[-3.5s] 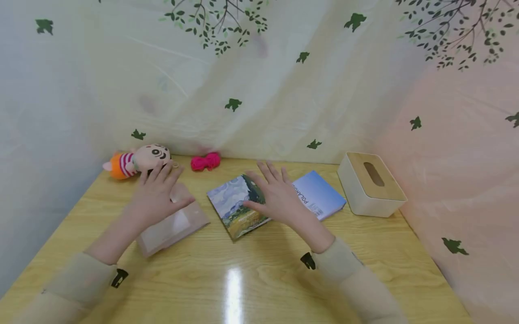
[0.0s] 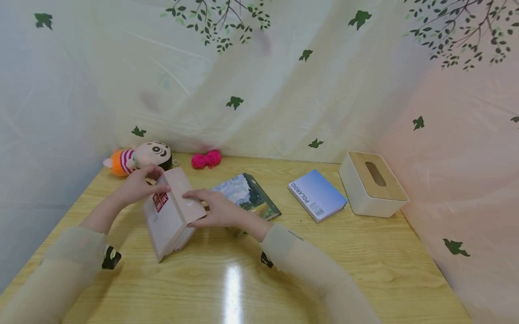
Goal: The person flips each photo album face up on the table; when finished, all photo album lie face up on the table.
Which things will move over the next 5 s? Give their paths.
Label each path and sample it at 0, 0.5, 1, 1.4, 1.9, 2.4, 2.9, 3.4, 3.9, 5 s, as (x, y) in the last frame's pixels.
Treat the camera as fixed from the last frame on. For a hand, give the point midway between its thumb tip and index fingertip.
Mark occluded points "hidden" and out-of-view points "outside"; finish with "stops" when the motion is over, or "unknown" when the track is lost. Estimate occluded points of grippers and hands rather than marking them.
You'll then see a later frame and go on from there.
pale pink photo album with red characters: (173, 213) (178, 206) (178, 193) (176, 196) (173, 200) (176, 205) (173, 210) (172, 214) (168, 217) (172, 217)
left hand: (168, 181) (166, 174) (163, 169) (161, 171) (156, 171) (157, 174) (150, 182) (150, 194) (152, 199) (194, 182)
right hand: (187, 210) (187, 203) (184, 196) (181, 208) (179, 212) (183, 219) (187, 223) (193, 225) (187, 228) (228, 212)

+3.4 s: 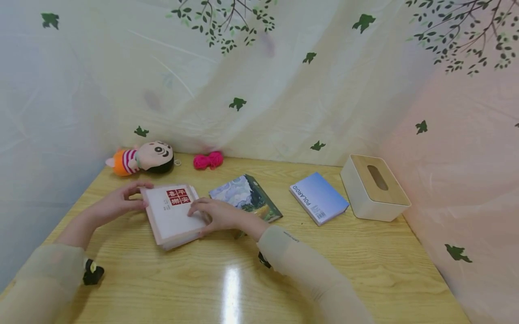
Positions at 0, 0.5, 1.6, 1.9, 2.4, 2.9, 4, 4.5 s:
left hand: (152, 194) (154, 199) (197, 182) (218, 182) (240, 186) (242, 188) (242, 187) (243, 181)
right hand: (194, 226) (188, 228) (229, 213) (250, 208) (272, 207) (276, 210) (274, 207) (273, 205)

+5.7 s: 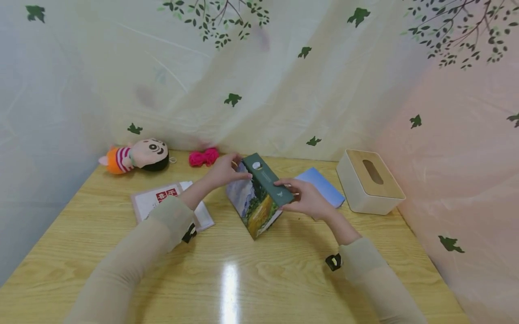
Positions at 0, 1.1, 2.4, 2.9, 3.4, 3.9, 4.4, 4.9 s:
green photo album with landscape painting: (258, 198) (268, 188) (258, 193) (259, 198) (256, 203) (253, 207) (248, 209) (248, 210)
left hand: (249, 168) (253, 163) (245, 167) (241, 176) (240, 181) (235, 189) (229, 193) (228, 194)
right hand: (277, 196) (279, 188) (266, 205) (265, 210) (268, 212) (268, 214) stops

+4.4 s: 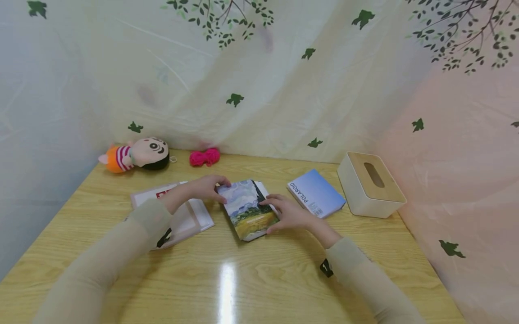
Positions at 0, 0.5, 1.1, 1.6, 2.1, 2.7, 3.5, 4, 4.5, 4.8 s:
left hand: (230, 193) (229, 195) (259, 196) (284, 202) (292, 205) (291, 208) unknown
right hand: (263, 217) (265, 216) (293, 198) (316, 186) (321, 185) stops

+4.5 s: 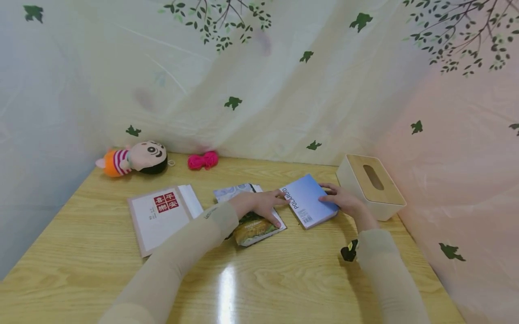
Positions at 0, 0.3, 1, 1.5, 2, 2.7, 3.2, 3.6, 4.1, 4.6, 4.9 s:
blue Polaroid photo album: (310, 201) (309, 199) (309, 198) (306, 197) (305, 197) (303, 198) (301, 198) (299, 199) (302, 195) (301, 200) (301, 202)
left hand: (288, 213) (287, 212) (291, 204) (293, 190) (293, 181) (291, 176) (287, 175) (286, 176) (291, 176) (290, 182) (289, 185)
right hand: (319, 192) (320, 190) (316, 185) (312, 185) (309, 186) (315, 191) (315, 201) (310, 202) (315, 202) (313, 207) (312, 210)

